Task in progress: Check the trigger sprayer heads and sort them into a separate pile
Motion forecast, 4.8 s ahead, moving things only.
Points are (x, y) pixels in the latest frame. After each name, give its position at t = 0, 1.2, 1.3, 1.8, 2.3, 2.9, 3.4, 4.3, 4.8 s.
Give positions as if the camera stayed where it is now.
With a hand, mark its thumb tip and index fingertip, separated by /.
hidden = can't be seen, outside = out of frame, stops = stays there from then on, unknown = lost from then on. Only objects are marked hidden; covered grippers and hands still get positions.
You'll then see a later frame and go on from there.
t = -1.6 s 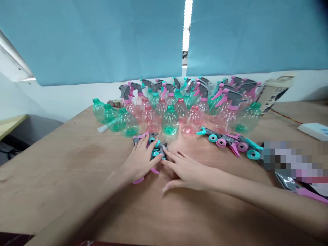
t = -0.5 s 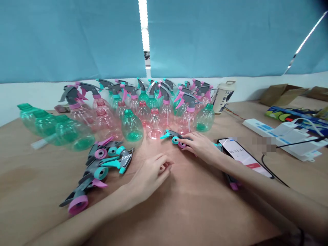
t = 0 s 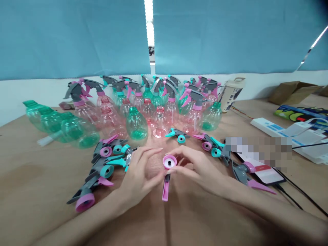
pink and grey trigger sprayer head: (169, 171) (151, 177) (151, 177) (151, 179) (150, 177) (151, 176) (152, 172) stops
small white ring gasket: (170, 163) (150, 169) hidden hidden hidden hidden hidden (152, 164) (151, 164)
left hand: (164, 170)/(162, 154) (160, 178)/(149, 166) (160, 178)/(149, 167) (157, 174)/(151, 170) (156, 169)/(152, 167) (152, 168)/(154, 163) (155, 169)/(152, 160) (159, 171)/(151, 156) (159, 172)/(151, 156)
right hand: (171, 171)/(168, 162) (155, 170)/(158, 165) (156, 172)/(159, 167) (155, 170)/(154, 166) (156, 169)/(156, 167) (165, 177)/(165, 179) unknown

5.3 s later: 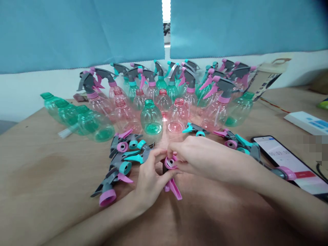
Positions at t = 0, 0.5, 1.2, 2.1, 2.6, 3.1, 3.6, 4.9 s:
pink and grey trigger sprayer head: (171, 172) (170, 172) (174, 175) (174, 177) (173, 177) (171, 176) (166, 165) (135, 164)
small white ring gasket: (171, 162) (171, 161) hidden (175, 167) (174, 167) (172, 166) (161, 158) hidden
left hand: (179, 169)/(169, 153) (174, 168)/(167, 153) (181, 173)/(172, 154) (180, 175)/(170, 156) (181, 176)/(168, 156) (181, 174)/(167, 154) (175, 164)/(160, 149) (183, 184)/(187, 182)
right hand: (179, 161)/(182, 166) (176, 163)/(176, 166) (176, 168)/(186, 171) (183, 167)/(189, 174) (185, 160)/(193, 168) (181, 164)/(188, 169) (177, 172)/(163, 158) unknown

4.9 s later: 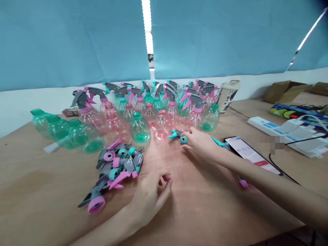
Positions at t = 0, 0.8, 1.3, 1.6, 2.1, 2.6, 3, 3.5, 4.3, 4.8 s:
teal and grey trigger sprayer head: hidden (169, 170) (160, 163) (157, 158) (158, 159) (158, 160) (158, 162) (157, 164) (158, 165) (160, 167)
small white ring gasket: hidden (176, 166) (166, 167) (163, 165) hidden hidden hidden hidden hidden hidden
left hand: (168, 182)/(171, 180) (176, 182)/(168, 157) (168, 173)/(168, 164) (166, 170)/(165, 165) (165, 173)/(167, 162) (167, 172)/(167, 162) (169, 172)/(167, 163) (163, 171)/(163, 164) (166, 174)/(167, 165) (173, 175)/(169, 166)

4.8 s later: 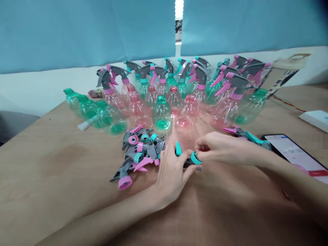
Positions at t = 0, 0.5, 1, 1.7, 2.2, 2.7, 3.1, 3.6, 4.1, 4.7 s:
small white ring gasket: hidden hidden (203, 149) (196, 160) stops
left hand: (197, 166)/(192, 155) (189, 166)/(192, 159) (197, 167)/(196, 158) (198, 166)/(197, 158) (199, 168)/(197, 158) (196, 165)/(195, 157) (192, 164)/(192, 154) (196, 166)/(196, 158) (192, 166)/(192, 157) (191, 164)/(193, 156)
right hand: (200, 157)/(208, 161) (207, 167)/(200, 172) (207, 148)/(217, 157) (210, 148)/(212, 150) (211, 154)/(216, 163) (208, 156)/(214, 163) (203, 157)/(207, 165) (210, 158)/(217, 164) (200, 164)/(209, 167) (209, 157)/(216, 162)

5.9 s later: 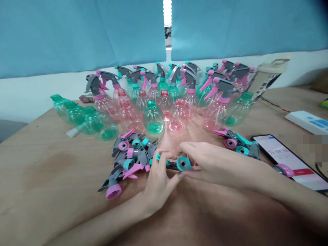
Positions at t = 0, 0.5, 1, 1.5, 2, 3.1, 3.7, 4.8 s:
teal and grey trigger sprayer head: (175, 163) (176, 144) (152, 158) (150, 155) (167, 149) stops
pink and grey trigger sprayer head: (229, 139) (229, 139) (229, 139) (229, 139) (233, 138) (221, 149) (183, 159) (186, 162)
small white ring gasket: (183, 163) (180, 147) (149, 164) hidden hidden hidden hidden hidden
small white ring gasket: hidden (230, 144) (230, 144) (230, 144) (233, 141) (221, 149) (186, 159) hidden
left hand: (183, 169)/(178, 159) (194, 190)/(192, 192) (196, 203)/(190, 198) (186, 185)/(185, 188) (186, 172)/(186, 173) (186, 174)/(192, 166) (185, 166)/(189, 152) (188, 168)/(193, 155)
right hand: (185, 171)/(184, 165) (179, 151)/(177, 144) (146, 175)/(151, 159) (144, 182)/(142, 155) (237, 146)/(231, 139) (221, 157)/(214, 148) (186, 172)/(183, 163) (185, 166)/(187, 160)

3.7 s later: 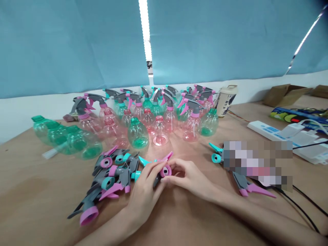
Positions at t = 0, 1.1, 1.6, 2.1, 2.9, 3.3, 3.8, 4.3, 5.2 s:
pink and grey trigger sprayer head: (163, 171) (166, 174) (167, 174) (169, 175) (169, 173) (169, 172) (168, 172) (168, 172) (164, 168)
small white ring gasket: (166, 171) hidden hidden hidden hidden hidden hidden hidden (179, 168)
left hand: (166, 177)/(168, 164) (168, 180)/(172, 166) (169, 179)/(173, 166) (170, 179)/(173, 166) (170, 178)/(174, 166) (170, 177)/(174, 166) (169, 176)/(173, 169) (169, 176)/(174, 170) (167, 173)/(167, 164)
right hand: (164, 182)/(163, 174) (165, 177)/(167, 172) (166, 177)/(168, 172) (172, 180)/(171, 172) (173, 176)/(172, 172) (171, 176)/(172, 172) (175, 179)/(175, 182) (176, 179)/(178, 186) (183, 167)/(181, 162)

